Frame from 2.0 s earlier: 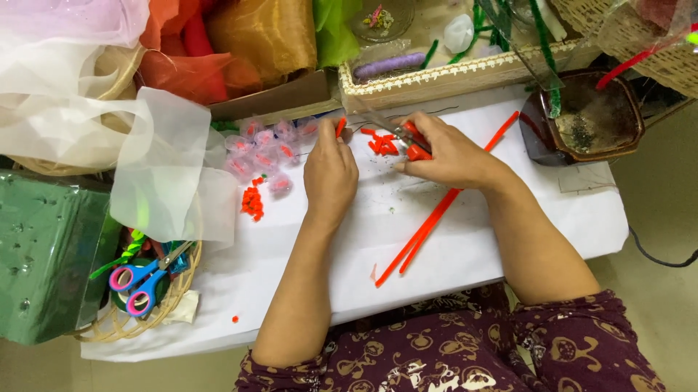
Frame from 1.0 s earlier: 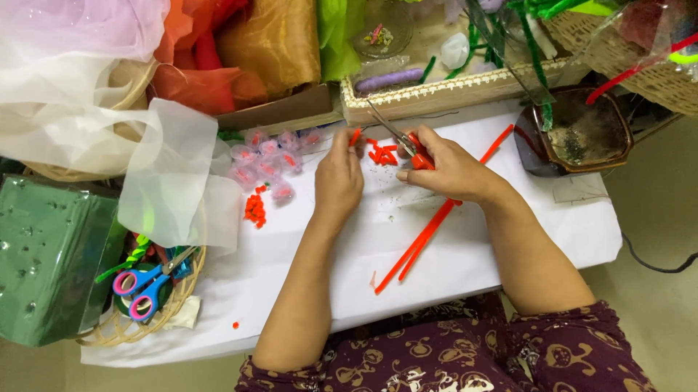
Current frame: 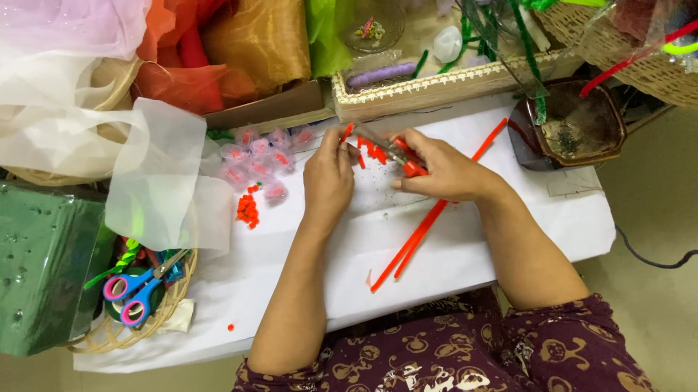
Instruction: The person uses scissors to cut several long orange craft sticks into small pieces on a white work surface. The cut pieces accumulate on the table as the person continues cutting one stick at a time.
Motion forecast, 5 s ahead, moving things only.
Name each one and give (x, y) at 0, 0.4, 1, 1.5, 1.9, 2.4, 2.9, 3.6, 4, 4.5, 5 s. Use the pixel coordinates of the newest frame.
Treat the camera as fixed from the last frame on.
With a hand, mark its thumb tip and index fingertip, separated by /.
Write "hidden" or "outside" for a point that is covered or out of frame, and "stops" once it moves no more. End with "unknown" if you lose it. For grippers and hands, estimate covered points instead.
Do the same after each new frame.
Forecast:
orange-handled scissors: (395, 152) (404, 137) (398, 150) (397, 151) (395, 151) (396, 155) (398, 151) (404, 151) (398, 157) (405, 149) (404, 148)
short orange pipe cleaner: (348, 132) (355, 126) (378, 136) (376, 136) (374, 136) (375, 141) (372, 138) (366, 134) (371, 141) (373, 145) (378, 134)
left hand: (339, 145)/(351, 136) (353, 138)/(363, 132) (374, 153)/(381, 147) (371, 150)/(380, 146) (372, 150)/(379, 145) (374, 152)/(383, 149) (367, 153)/(379, 150) (359, 148)/(363, 141) (369, 154)/(371, 149) (357, 143)/(370, 144) (373, 153)/(376, 143)
right hand: (390, 185)/(388, 143) (410, 177)/(417, 139) (403, 186)/(410, 151) (402, 182)/(410, 157) (402, 181)/(409, 158) (403, 184)/(412, 164) (403, 179)/(417, 165) (404, 182)/(417, 157) (400, 185)/(412, 160) (405, 177)/(417, 158) (405, 178)/(415, 157)

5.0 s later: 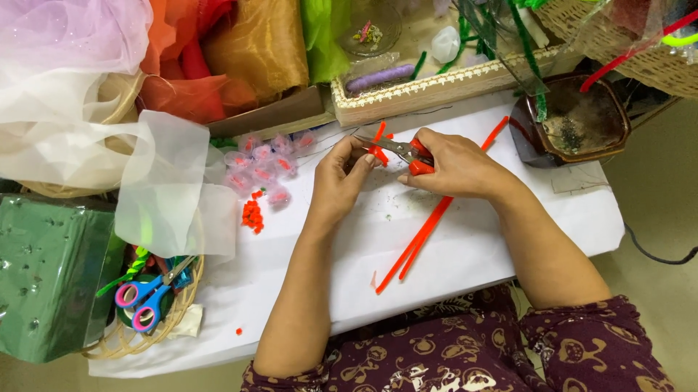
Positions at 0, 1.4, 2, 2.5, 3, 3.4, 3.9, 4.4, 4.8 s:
orange-handled scissors: (404, 150) (405, 147) (401, 158) (405, 157) (402, 158) (401, 161) (401, 157) (410, 142) (386, 145)
short orange pipe cleaner: (377, 137) (359, 141) (371, 142) (378, 143) (377, 142) (376, 146) (365, 143) (347, 140) (337, 133)
left hand: (373, 156)/(376, 146) (356, 150)/(362, 137) (369, 159)/(370, 148) (371, 159)/(372, 149) (375, 162)/(375, 150) (375, 164)/(375, 153) (369, 158)/(370, 150) (346, 140)/(345, 132) (332, 136)/(330, 135)
right hand: (406, 180)/(415, 158) (406, 176)/(421, 160) (405, 186)/(419, 168) (409, 185)/(421, 167) (407, 187)/(420, 168) (405, 188)/(418, 171) (408, 186)/(425, 172) (407, 175)/(425, 155) (380, 183)/(399, 152)

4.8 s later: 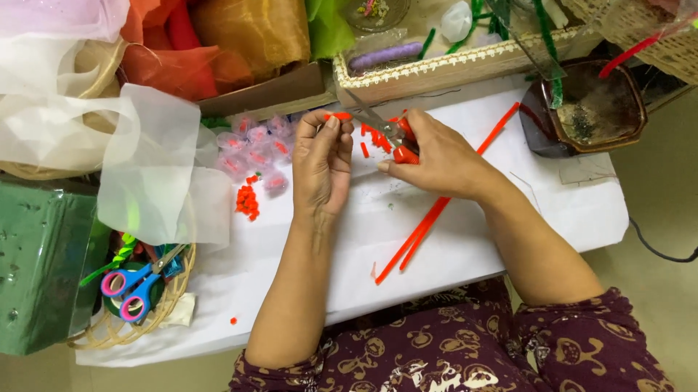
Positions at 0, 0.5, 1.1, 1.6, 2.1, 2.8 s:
short orange pipe cleaner: (338, 117) (347, 121) (357, 118) (364, 121) stops
left hand: (333, 120)/(330, 118) (348, 128)/(341, 123) (356, 126)/(350, 116) (359, 127)/(356, 124) (362, 130)/(359, 129) (362, 136)/(358, 134)

